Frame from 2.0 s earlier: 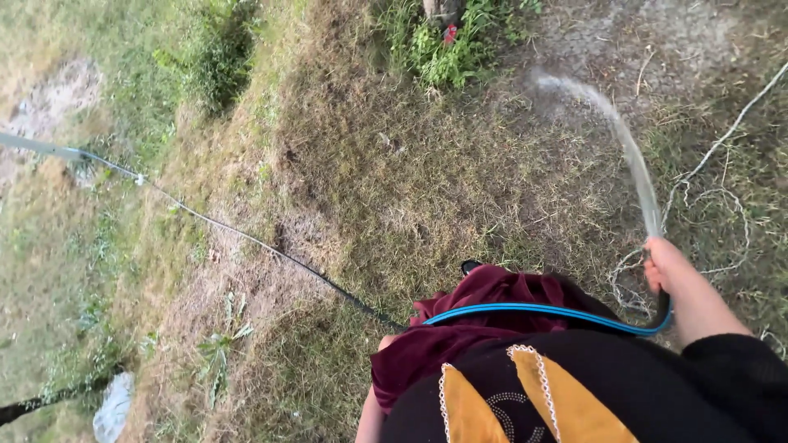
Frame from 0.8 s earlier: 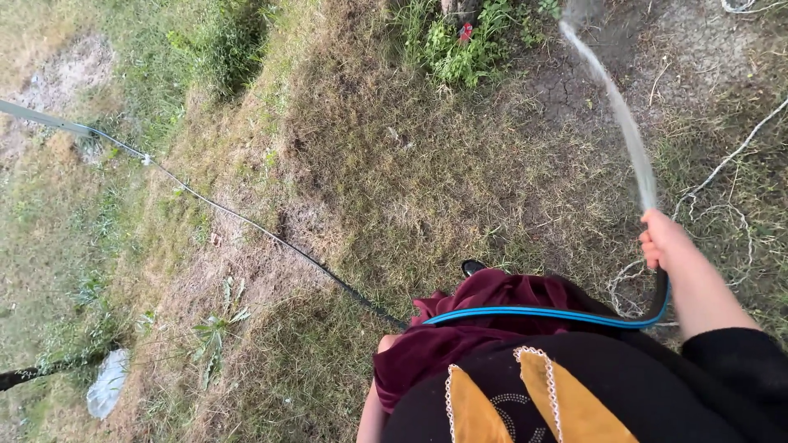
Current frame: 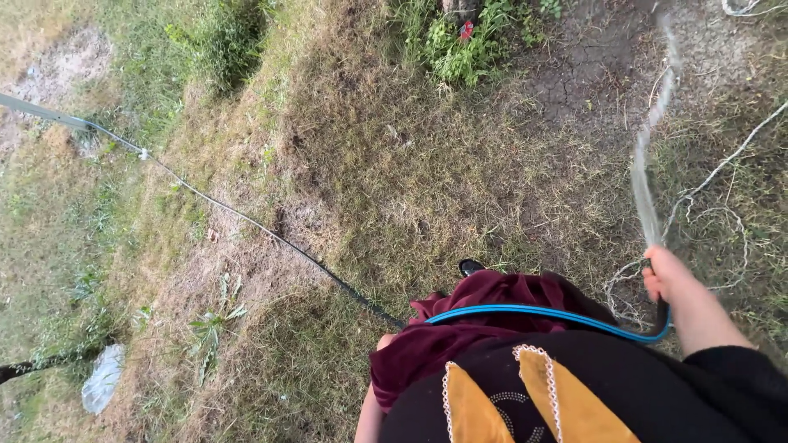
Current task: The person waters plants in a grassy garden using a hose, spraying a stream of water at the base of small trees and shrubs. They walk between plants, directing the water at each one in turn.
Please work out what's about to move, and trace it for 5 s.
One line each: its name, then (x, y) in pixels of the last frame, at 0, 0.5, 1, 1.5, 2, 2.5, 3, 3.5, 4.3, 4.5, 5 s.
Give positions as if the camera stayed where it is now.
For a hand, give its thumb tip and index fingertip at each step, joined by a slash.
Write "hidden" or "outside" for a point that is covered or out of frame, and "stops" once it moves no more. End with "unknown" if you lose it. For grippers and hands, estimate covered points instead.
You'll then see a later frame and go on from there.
black and blue garden hose: (529, 310) (532, 307) (532, 312) (529, 314) (522, 304) (507, 294) (495, 293) (470, 300) (377, 315) (362, 309) (305, 261)
left hand: (422, 344)/(426, 339) (422, 339)/(426, 332) (419, 341)/(424, 333) (421, 345)/(424, 337) (419, 357)/(421, 347) (422, 370)/(421, 361) (432, 391)/(429, 387) (433, 410)/(437, 409) (352, 416)/(360, 415) (334, 409)/(344, 412) (260, 353)/(265, 349)
right hand: (648, 250)/(650, 266) (679, 255)/(681, 269) (657, 268)/(661, 283) (612, 264)/(626, 278) (585, 244)/(600, 255) (538, 212)/(556, 217) (475, 212)/(492, 210) (418, 220)/(432, 215) (336, 234)/(345, 232) (335, 213)/(344, 213) (319, 178)/(325, 178)

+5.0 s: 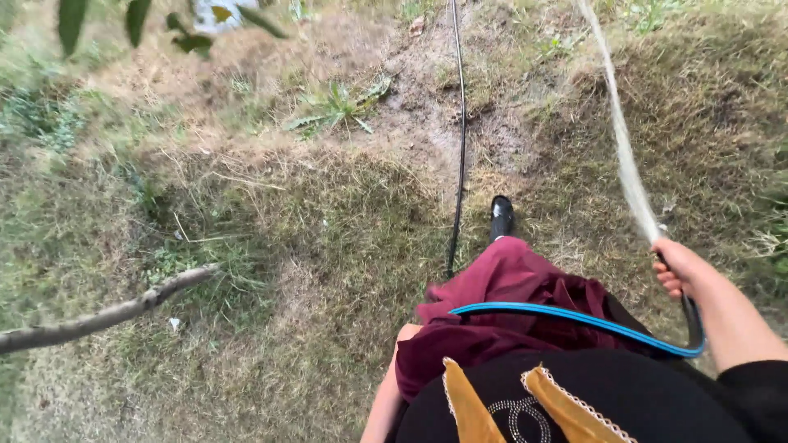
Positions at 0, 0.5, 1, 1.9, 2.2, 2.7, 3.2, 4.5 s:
black and blue garden hose: (559, 313) (577, 234) (557, 189) (485, 88) (472, 65) (488, 12) outside outside
left hand: (446, 338)/(449, 335) (473, 248)/(461, 260) (455, 222)/(446, 231) (397, 97)/(387, 103) (393, 64)/(382, 69) (400, 35)/(395, 40) (377, 5)/(371, 11) outside
right hand: (652, 243)/(665, 261) (654, 155)/(672, 164) (626, 112)/(640, 119) (546, 39)/(555, 43) (540, 31)/(547, 32) outside outside outside

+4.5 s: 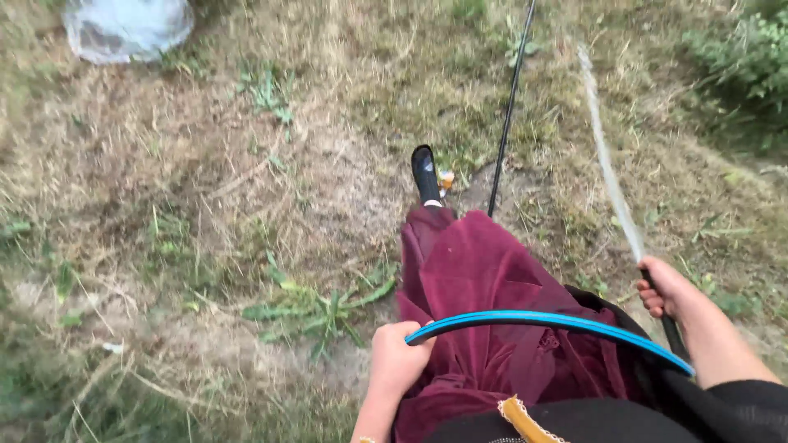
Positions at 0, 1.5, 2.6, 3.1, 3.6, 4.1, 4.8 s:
black and blue garden hose: (552, 320) outside outside outside outside outside outside
left hand: (432, 325)/(417, 347) outside outside outside unknown
right hand: (639, 261)/(649, 279) (597, 80)/(593, 93) outside outside outside outside outside

